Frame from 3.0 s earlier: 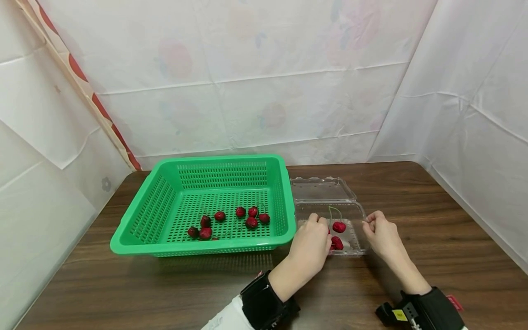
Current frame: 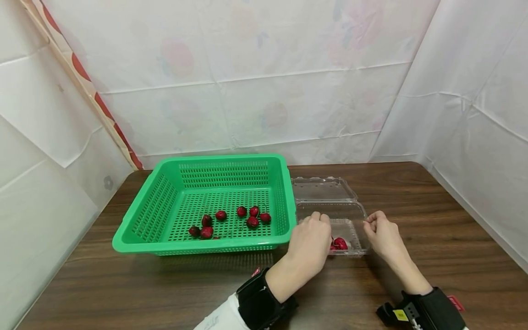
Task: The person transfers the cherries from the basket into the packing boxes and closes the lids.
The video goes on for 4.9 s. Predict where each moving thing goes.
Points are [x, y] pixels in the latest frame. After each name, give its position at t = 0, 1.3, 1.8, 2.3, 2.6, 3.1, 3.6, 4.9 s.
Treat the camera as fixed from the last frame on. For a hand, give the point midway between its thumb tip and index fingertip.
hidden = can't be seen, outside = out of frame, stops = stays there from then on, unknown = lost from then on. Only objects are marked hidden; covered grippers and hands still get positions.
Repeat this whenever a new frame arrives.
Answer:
pair of red cherries: [259, 220] hidden hidden hidden [272, 222] [272, 228] [273, 223] [299, 209]
left hand: [318, 232] [269, 200] [259, 204] [262, 215] [262, 219] [261, 218] [260, 214] [288, 203]

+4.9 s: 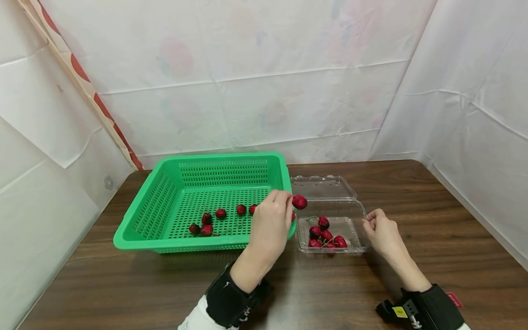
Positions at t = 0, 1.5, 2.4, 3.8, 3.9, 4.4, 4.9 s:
pair of red cherries: [297, 206] [336, 211] [344, 218] [337, 226] [337, 226] stops
left hand: [287, 200] [324, 208] [329, 214] [322, 223] [321, 222] [320, 223] [314, 218]

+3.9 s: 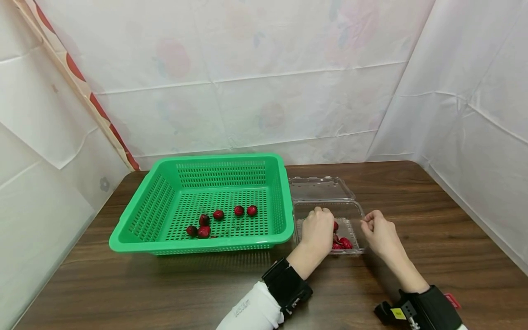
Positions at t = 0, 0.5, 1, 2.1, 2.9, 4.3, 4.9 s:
left hand: [320, 224] [319, 224] [312, 219] [247, 204] [202, 207] [192, 236] [185, 235]

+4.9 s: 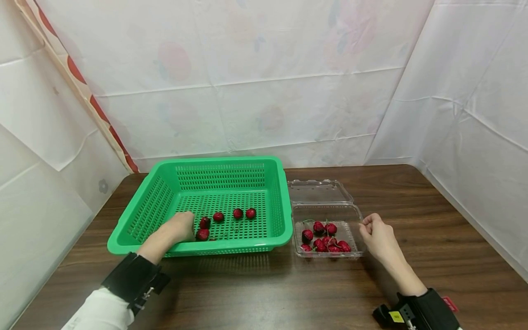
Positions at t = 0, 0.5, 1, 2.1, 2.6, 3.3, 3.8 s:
pair of dark red cherries: hidden hidden [187, 221] [193, 209] [209, 208] [240, 212] [265, 216]
left hand: [184, 237] [180, 233] [177, 224] [190, 209] [207, 209] [237, 212] [264, 216]

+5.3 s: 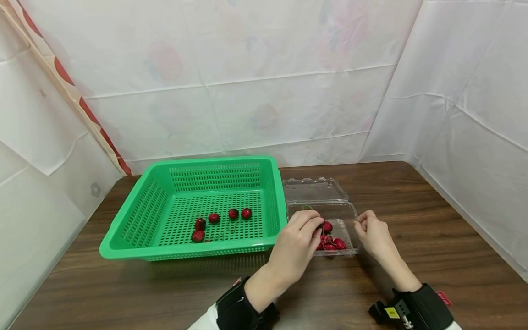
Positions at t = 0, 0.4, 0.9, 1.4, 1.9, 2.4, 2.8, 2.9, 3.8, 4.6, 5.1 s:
pair of dark red cherries: [318, 228] hidden hidden hidden hidden hidden hidden hidden [303, 237] stops
left hand: [316, 226] [316, 228] [313, 239] [312, 244] [314, 243] [315, 242] [317, 236] [316, 236] [278, 214] [220, 212] [208, 228]

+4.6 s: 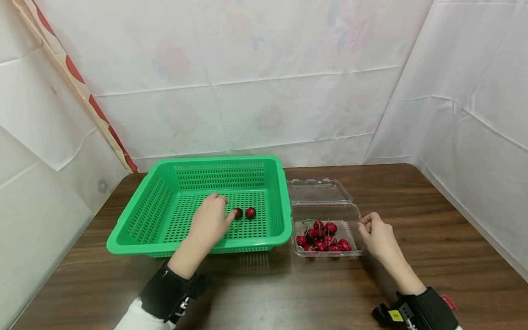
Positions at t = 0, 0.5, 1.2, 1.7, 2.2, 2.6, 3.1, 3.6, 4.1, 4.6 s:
pair of red cherries: hidden hidden hidden hidden hidden hidden [213, 219] [224, 213] [246, 211] [270, 213]
left hand: [224, 211] [213, 227] [209, 238] [206, 239] [208, 241] [205, 236] [207, 227] [218, 219] [240, 220] [269, 221]

